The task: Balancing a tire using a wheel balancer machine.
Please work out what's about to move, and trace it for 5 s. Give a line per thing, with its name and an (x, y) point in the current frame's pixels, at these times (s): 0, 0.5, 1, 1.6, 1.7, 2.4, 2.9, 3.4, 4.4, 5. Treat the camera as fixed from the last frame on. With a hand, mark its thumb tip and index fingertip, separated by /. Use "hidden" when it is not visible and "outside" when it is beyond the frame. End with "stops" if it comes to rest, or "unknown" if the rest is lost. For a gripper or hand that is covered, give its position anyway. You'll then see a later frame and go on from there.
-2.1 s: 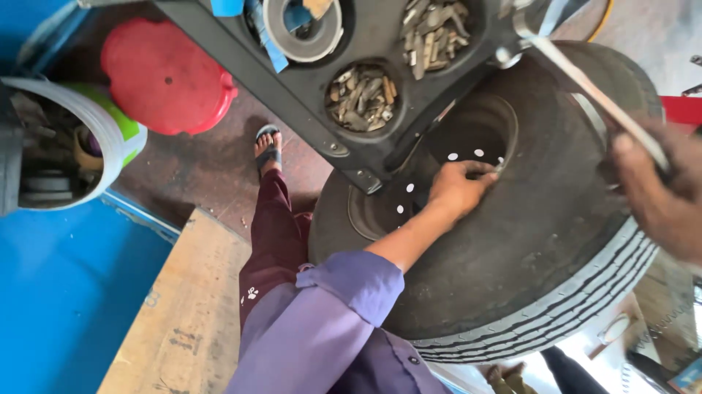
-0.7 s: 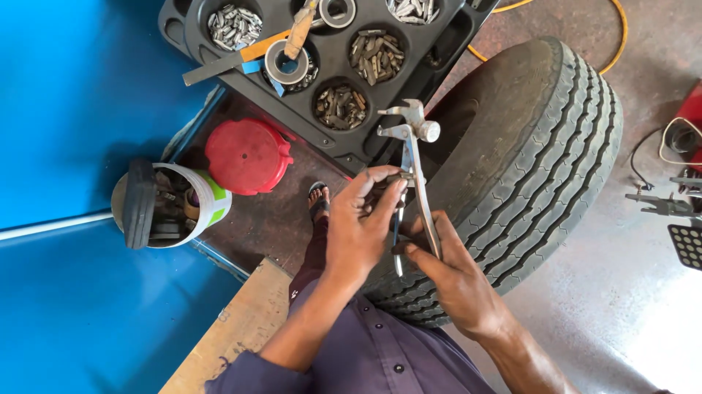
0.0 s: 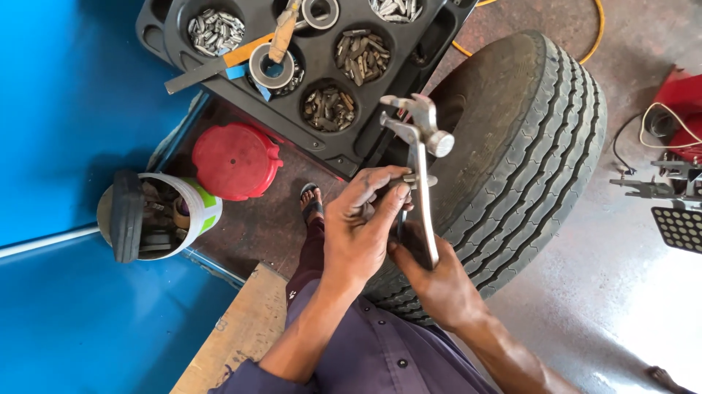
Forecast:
steel wheel weight hammer pliers: (420, 170) (429, 167) (408, 169) (429, 170) (427, 170) (427, 173) (432, 165) (424, 149) (503, 112) (518, 118)
long gray clip-on wheel weight: (418, 180) (426, 177) (409, 172) (420, 185) (418, 187) (421, 189) (421, 189) (413, 172) (366, 167) (436, 148)
left hand: (403, 190)/(408, 173) (415, 189)/(419, 171) (395, 184)/(400, 167) (404, 197)/(408, 180) (404, 199)/(408, 181) (437, 230)/(417, 183) (446, 219)/(427, 198) (428, 192)/(419, 181) (359, 168)/(364, 168) (431, 155)/(431, 154)
right hand: (394, 248)/(395, 233) (407, 235)/(400, 217) (408, 245)/(403, 200) (405, 260)/(395, 220) (407, 260)/(394, 223) (415, 277)/(409, 247) (398, 256)/(389, 234) (389, 220)/(389, 202) (484, 188)/(477, 155) (504, 191)/(498, 159)

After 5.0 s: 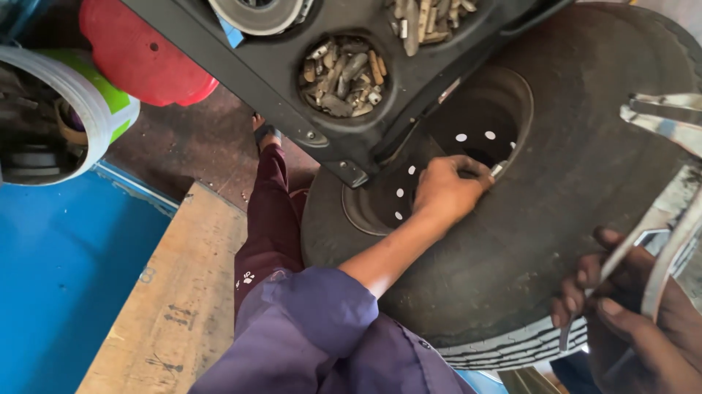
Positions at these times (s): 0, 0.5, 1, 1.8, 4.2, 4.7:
steel wheel weight hammer pliers: (675, 202) (613, 113) (577, 62) (504, 33) (601, 154) (630, 147)
long gray clip-on wheel weight: (498, 169) (502, 164) (502, 158) (498, 165) (522, 124) (522, 124)
left hand: (489, 180)/(485, 173) (489, 179)/(492, 167) (483, 178)/(464, 167) (488, 185)/(469, 176) outside outside

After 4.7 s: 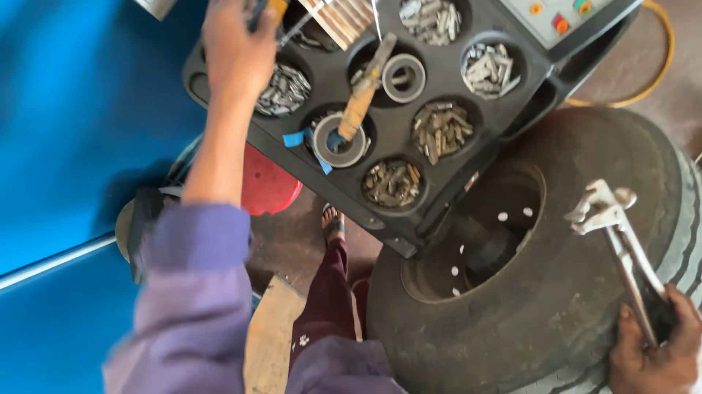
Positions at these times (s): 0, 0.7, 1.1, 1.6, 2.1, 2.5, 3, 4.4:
steel wheel weight hammer pliers: (623, 246) (617, 234) (622, 235) (620, 232) (624, 233) (621, 230) (617, 227) (616, 226)
left hand: (272, 12)/outside (383, 190)/(371, 178) (389, 203)/(382, 197) (369, 184)/(352, 170) (387, 192)/(380, 184) (370, 179)/(354, 159) (368, 190)/(363, 174) (411, 252)/(405, 205)
right hand: (628, 316)/(663, 306) (614, 315)/(651, 303) (616, 316)/(655, 302) (614, 315)/(653, 299) (613, 316)/(654, 302) (613, 317)/(652, 302) (608, 313)/(648, 298) (598, 305)/(649, 298)

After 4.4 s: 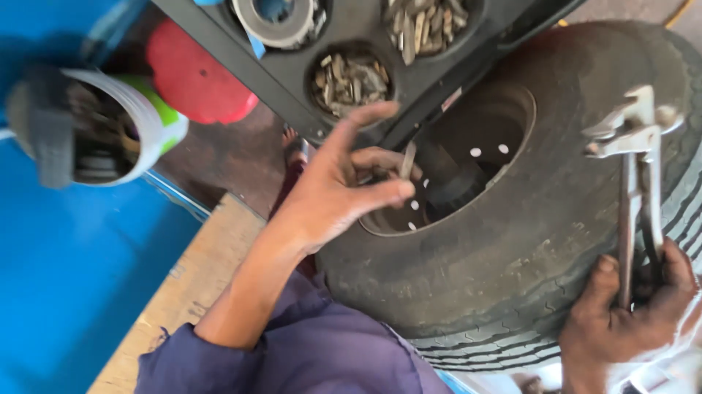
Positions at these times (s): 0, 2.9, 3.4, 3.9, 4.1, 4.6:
steel wheel weight hammer pliers: (642, 181) hidden (524, 48) (510, 48) (497, 170) (581, 116)
small gray clip-on wheel weight: (408, 161) (461, 204) (450, 203) (452, 207) (451, 213) hidden
left hand: (405, 192)/(403, 132) (457, 209)/(441, 198) (452, 207)/(437, 198) (455, 211)/(437, 201) (453, 213)/(436, 203) (455, 226)/(439, 208)

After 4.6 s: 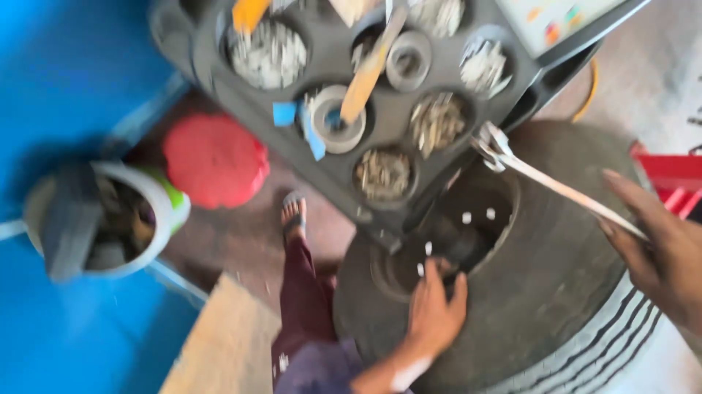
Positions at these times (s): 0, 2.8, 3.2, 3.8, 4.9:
steel wheel weight hammer pliers: (551, 184) hidden hidden (637, 172) (622, 179)
large black tire on steel rim: (499, 263) hidden (508, 232) (513, 233) (514, 234)
left hand: (461, 278)/(444, 263) (416, 151)/(394, 154) (381, 171)/(373, 167) (383, 151)/(371, 153) (400, 146)/(384, 154)

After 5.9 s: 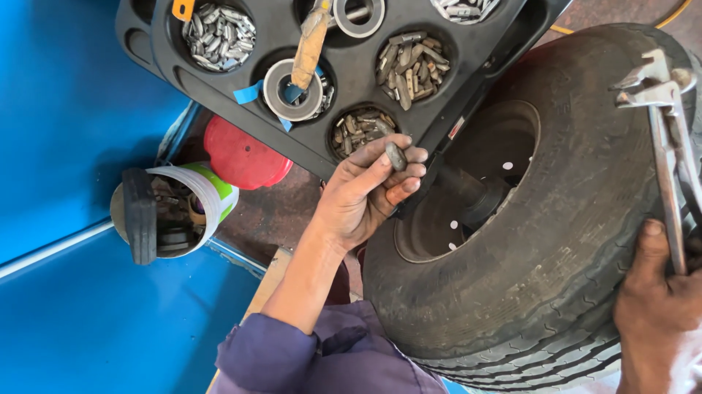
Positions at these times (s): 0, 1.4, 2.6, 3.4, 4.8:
steel wheel weight hammer pliers: (671, 151) (608, 316) (585, 171) (504, 194) (427, 129)
short rounded gray wheel weight: (396, 156) (496, 216) (485, 220) (489, 214) hidden
large black tire on steel rim: (532, 213) (510, 203) (503, 217) (503, 217) (588, 225)
left hand: (383, 155)/(405, 140) (490, 223)/(487, 216) (477, 226)/(480, 221) (478, 221)/(456, 204) (443, 143)/(427, 132)
right hand: (646, 254)/(670, 261) (544, 339)/(611, 350) (698, 245)/(670, 204) (586, 206)/(534, 150) (493, 293)/(528, 212)

